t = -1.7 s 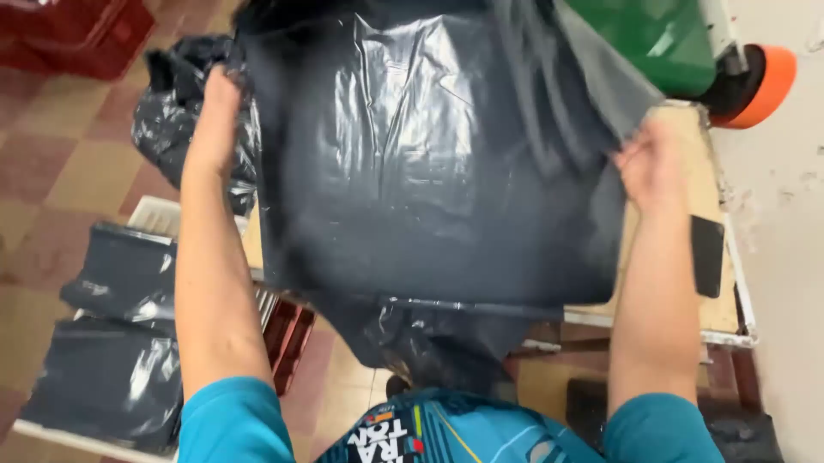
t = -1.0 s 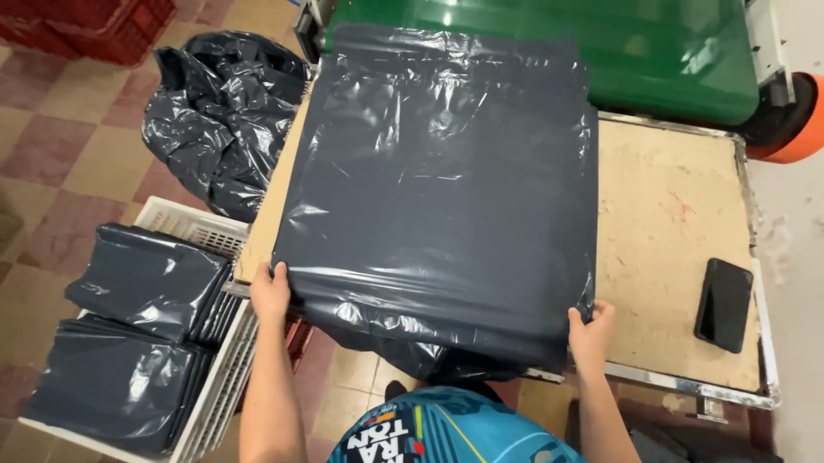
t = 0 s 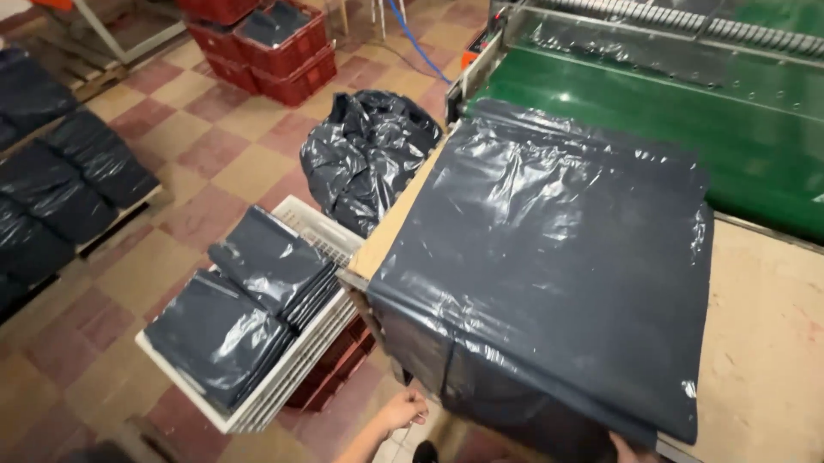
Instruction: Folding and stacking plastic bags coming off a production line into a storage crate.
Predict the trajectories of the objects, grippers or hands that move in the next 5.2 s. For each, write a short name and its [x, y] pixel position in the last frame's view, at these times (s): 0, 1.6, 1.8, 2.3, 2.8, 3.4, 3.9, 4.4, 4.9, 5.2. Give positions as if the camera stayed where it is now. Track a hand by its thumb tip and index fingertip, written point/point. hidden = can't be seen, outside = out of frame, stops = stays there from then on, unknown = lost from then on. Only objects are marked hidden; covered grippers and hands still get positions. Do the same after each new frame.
bunch of black plastic bags: [541, 277] [587, 293] [559, 236] [550, 235] [537, 247] [542, 208] [549, 213] [544, 255] [541, 256] [548, 253]
left hand: [425, 407]/[423, 406] [455, 267]/[428, 249] [536, 172]/[526, 148] [420, 238]/[394, 248] [459, 170]/[443, 163] [452, 179]/[430, 164] [406, 256]/[388, 252] [392, 302]/[375, 291] [397, 303]/[371, 295] [392, 275]/[382, 272]

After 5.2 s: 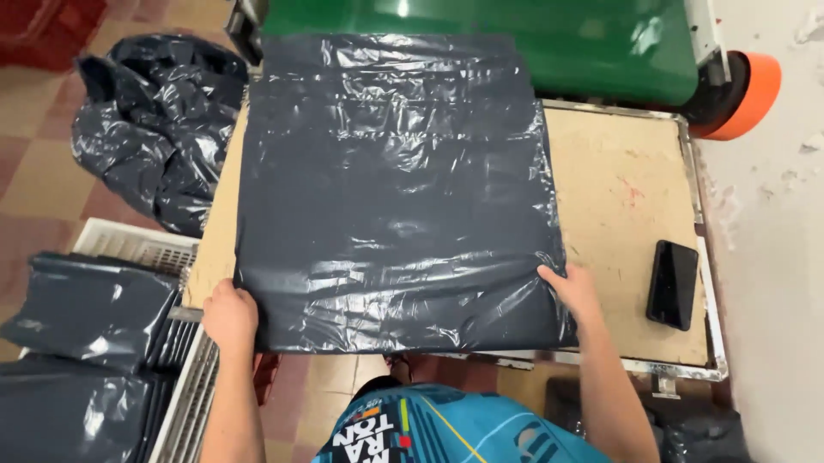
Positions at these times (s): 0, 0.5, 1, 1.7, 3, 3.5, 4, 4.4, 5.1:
bunch of black plastic bags: [399, 199] [400, 207] [390, 191] [398, 216] [397, 244] [395, 252] [398, 261] [405, 253] [416, 287]
left hand: [243, 283]/[230, 283] [261, 205]/[244, 195] [351, 148]/[344, 126] [235, 112]/[284, 124] [257, 269]/[255, 259] [324, 300]/[310, 262] [346, 272]/[326, 240] [315, 241]/[289, 210] [387, 287]/[382, 297]
right hand: [536, 265]/[549, 270] [529, 201]/[556, 194] [516, 76]/[550, 81] [524, 157]/[530, 149] [549, 264]/[533, 246] [452, 297]/[461, 260] [462, 243]/[486, 212] [479, 219]/[502, 193] [390, 352]/[391, 352]

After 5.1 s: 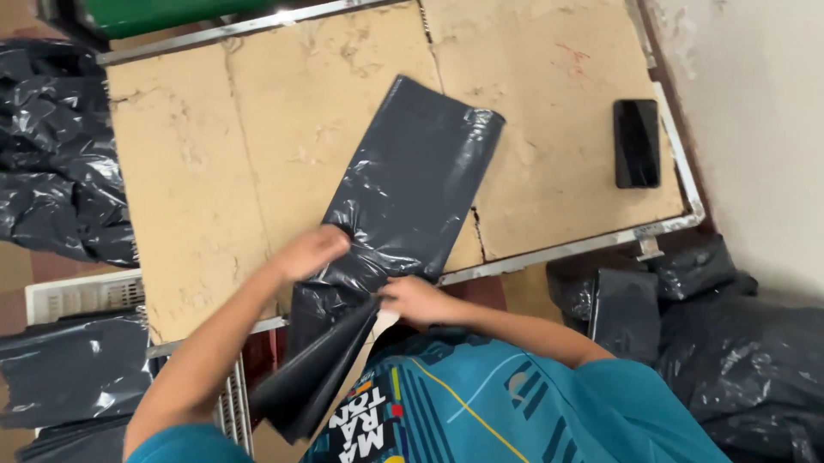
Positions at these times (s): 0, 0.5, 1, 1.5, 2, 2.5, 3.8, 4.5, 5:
bunch of black plastic bags: [386, 231] [413, 181] [423, 200] [280, 346] outside outside stops
bunch of black plastic bags: hidden hidden hidden [152, 91] [152, 91] [237, 231] [271, 251] [296, 262] [310, 249]
left hand: [349, 246]/[350, 256] [338, 215]/[337, 229] [384, 197]/[373, 185] [245, 421]/[219, 413] outside [112, 400]/[99, 406] [246, 376]/[255, 386] [259, 374]/[259, 369] [233, 341]/[223, 338]
right hand: [379, 306]/[381, 304] [443, 247]/[441, 240] [482, 220]/[496, 202] [307, 336]/[308, 306] [249, 352]/[232, 337] [329, 300]/[322, 288] [271, 355]/[278, 351] [288, 377]/[298, 371] [356, 387]/[352, 381]

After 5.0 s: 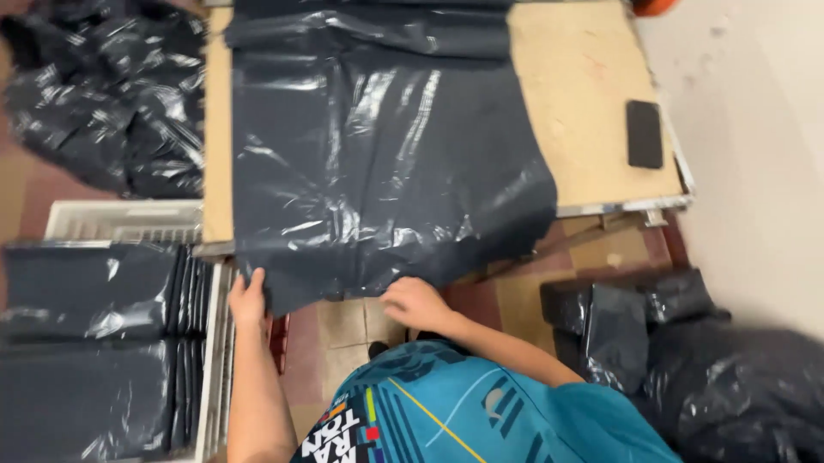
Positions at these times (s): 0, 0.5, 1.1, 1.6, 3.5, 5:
bunch of black plastic bags: [380, 148] [390, 142] [412, 219] [409, 135] [372, 79] [378, 62]
left hand: [263, 262]/[250, 264] [247, 237]/[239, 245] [91, 396]/[98, 412] [152, 64]/[159, 85] [221, 149]/[223, 174] [346, 78]/[326, 56]
right hand: [386, 304]/[383, 300] [546, 196]/[562, 210] [726, 291]/[717, 265] [652, 54]/[654, 61] [529, 159]/[532, 165] [433, 11]/outside

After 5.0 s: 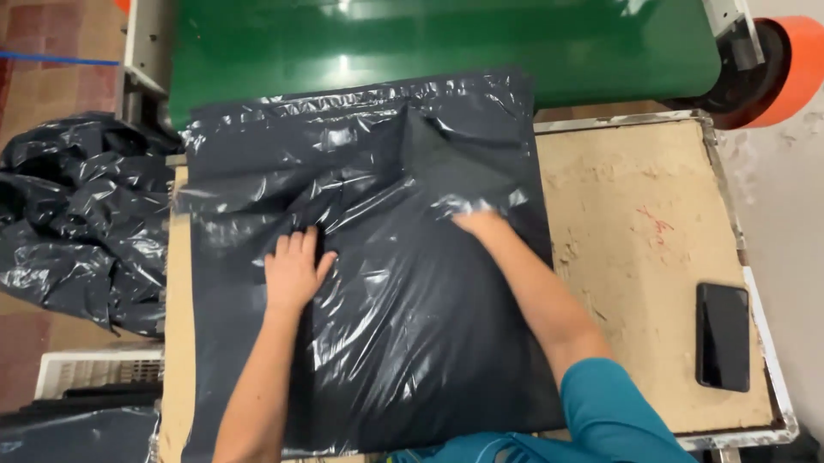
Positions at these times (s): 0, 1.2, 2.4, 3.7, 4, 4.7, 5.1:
bunch of black plastic bags: [367, 270] [373, 313] [371, 371] [394, 366] [402, 360] [390, 366] [424, 430]
left hand: [336, 256]/[314, 228] [247, 256]/[231, 233] [188, 353]/[177, 355] [332, 374]/[292, 344] [388, 346]/[363, 297] [303, 445]/[302, 444] [375, 372]/[393, 388]
right hand: [444, 173]/[442, 146] [536, 242]/[536, 236] [569, 308]/[562, 313] [475, 340]/[508, 305] [414, 320]/[426, 280] [366, 440]/[348, 402] outside/[415, 455]

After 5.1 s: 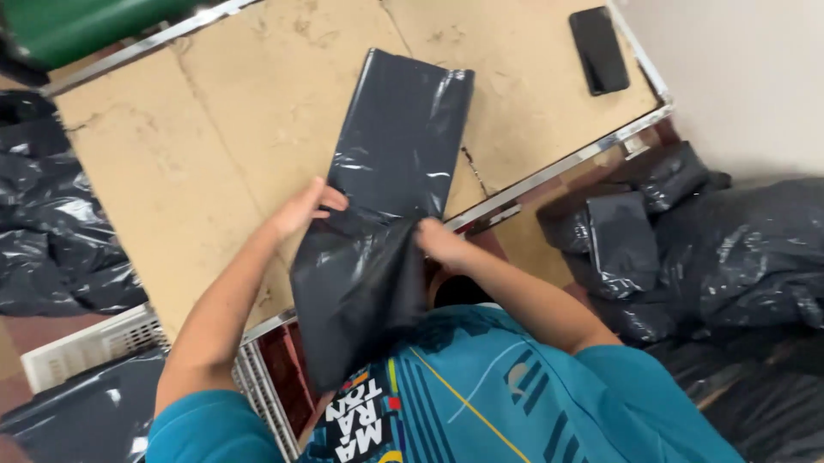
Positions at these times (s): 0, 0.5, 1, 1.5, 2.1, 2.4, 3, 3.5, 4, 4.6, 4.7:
bunch of black plastic bags: [384, 212] [403, 151] [409, 145] [384, 149] outside [68, 454] [74, 450] [103, 432] [83, 431] stops
left hand: [322, 182]/[349, 202] [329, 188]/[325, 196] [357, 154]/[333, 163] [323, 220]/[311, 211] outside outside [58, 423]/outside [64, 421]/[46, 457] [166, 419]/[150, 415] [273, 263]/[249, 252] [285, 252]/[251, 244]
right hand: [394, 243]/[389, 245] [431, 202]/[429, 199] [444, 187]/[449, 190] [419, 175]/[417, 160] [109, 405]/[84, 396] [110, 395]/[90, 379] [148, 457]/[100, 424] [161, 445]/[127, 409] [117, 353]/[105, 343] [404, 154]/[416, 116] [404, 155]/[414, 117]

